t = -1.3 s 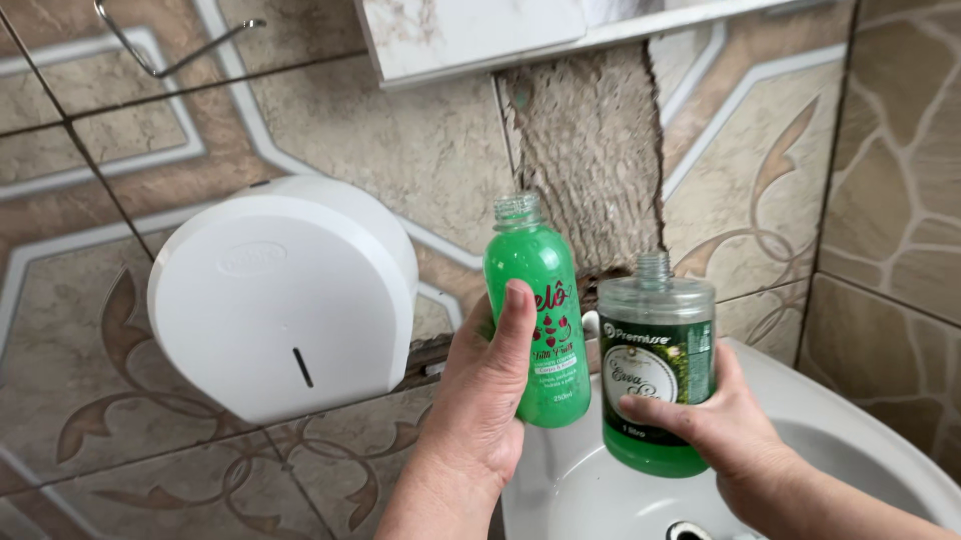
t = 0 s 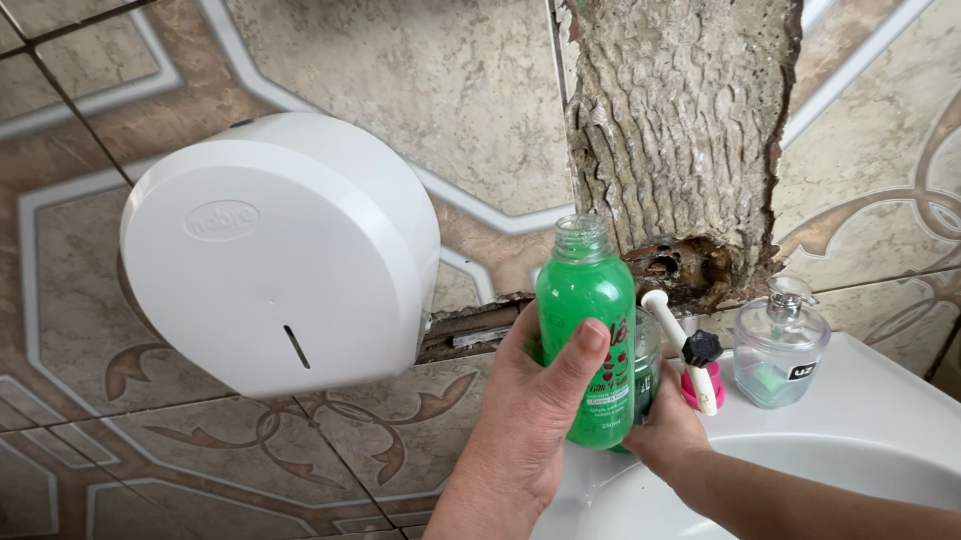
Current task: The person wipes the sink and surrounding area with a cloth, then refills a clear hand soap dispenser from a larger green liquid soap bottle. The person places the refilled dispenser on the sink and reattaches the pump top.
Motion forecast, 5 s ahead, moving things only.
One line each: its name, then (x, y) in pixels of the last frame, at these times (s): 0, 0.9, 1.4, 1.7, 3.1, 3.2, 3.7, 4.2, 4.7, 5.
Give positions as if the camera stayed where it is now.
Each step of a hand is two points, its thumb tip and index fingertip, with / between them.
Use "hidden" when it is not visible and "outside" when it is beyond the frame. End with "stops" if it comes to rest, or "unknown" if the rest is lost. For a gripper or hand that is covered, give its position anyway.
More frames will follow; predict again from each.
slim green soap bottle with red print: (589, 339) (666, 431) (647, 467) (659, 482) (725, 517) (729, 513) (755, 499) (713, 474) (669, 465) (637, 446)
large green soap bottle with dark label: (643, 375) (627, 406) stops
white pump top with long tube: hidden outside outside outside (949, 258) (880, 328) (822, 405) (845, 308) (928, 240) (929, 284)
left hand: (592, 326)/(592, 297) (670, 414)/(681, 378) (647, 457)/(662, 406) (661, 471)/(671, 423) outside/(729, 453) (769, 539)/(729, 448) (807, 528)/(758, 425) (755, 483)/(713, 416) (702, 453)/(674, 408) (657, 426)/(640, 391)
right hand: (597, 432)/(654, 355) outside outside outside outside/(951, 109) (931, 288)/(855, 166) (862, 375)/(769, 257) (915, 272)/(852, 170) outside outside

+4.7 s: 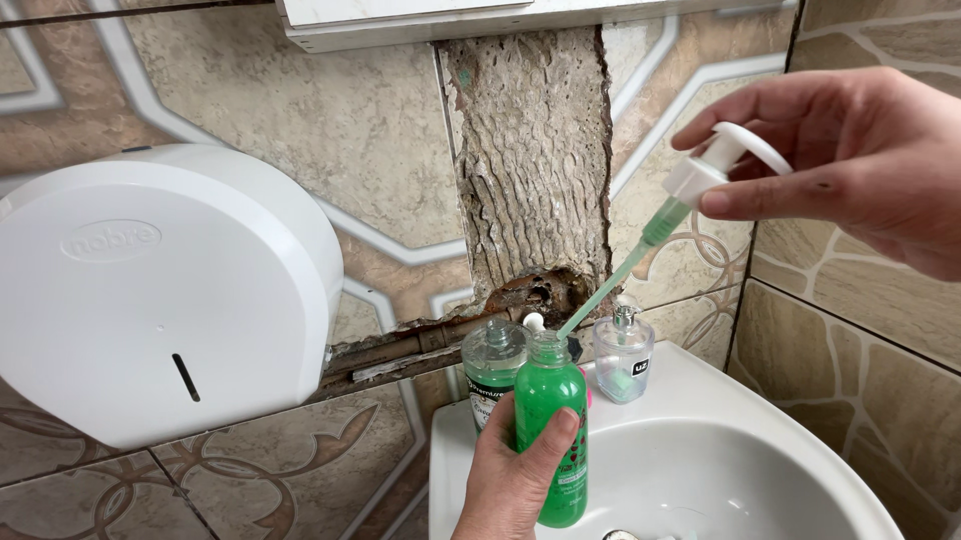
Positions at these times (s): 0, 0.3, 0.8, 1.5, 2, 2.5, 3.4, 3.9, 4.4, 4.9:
slim green soap bottle with red print: (551, 430) (526, 421) (455, 394) (447, 381) (440, 377) (441, 378) (457, 373) (465, 371) (468, 366) (495, 359)
white pump top with long tube: (665, 220) (676, 252) (667, 315) (729, 324) (734, 324) (734, 325) (735, 328) (728, 337) (731, 339) (727, 287)
left hand: (570, 405)/(554, 390) (537, 392)/(527, 381) (474, 365)/(463, 367) (481, 360)/(459, 364) (479, 363)/(456, 362) (481, 364)/(456, 363) (494, 360)/(462, 361) (499, 356)/(463, 355) (498, 346)/(470, 353) (519, 339)/(487, 334)
right hand: (714, 202)/(687, 158) (716, 238)/(716, 225) (712, 312)/(715, 321) (776, 323)/(765, 330) (778, 324)/(770, 331) (781, 327)/(773, 335) (777, 327)/(768, 337) (772, 340)/(765, 350) (774, 342)/(771, 350) (782, 295)/(779, 303)

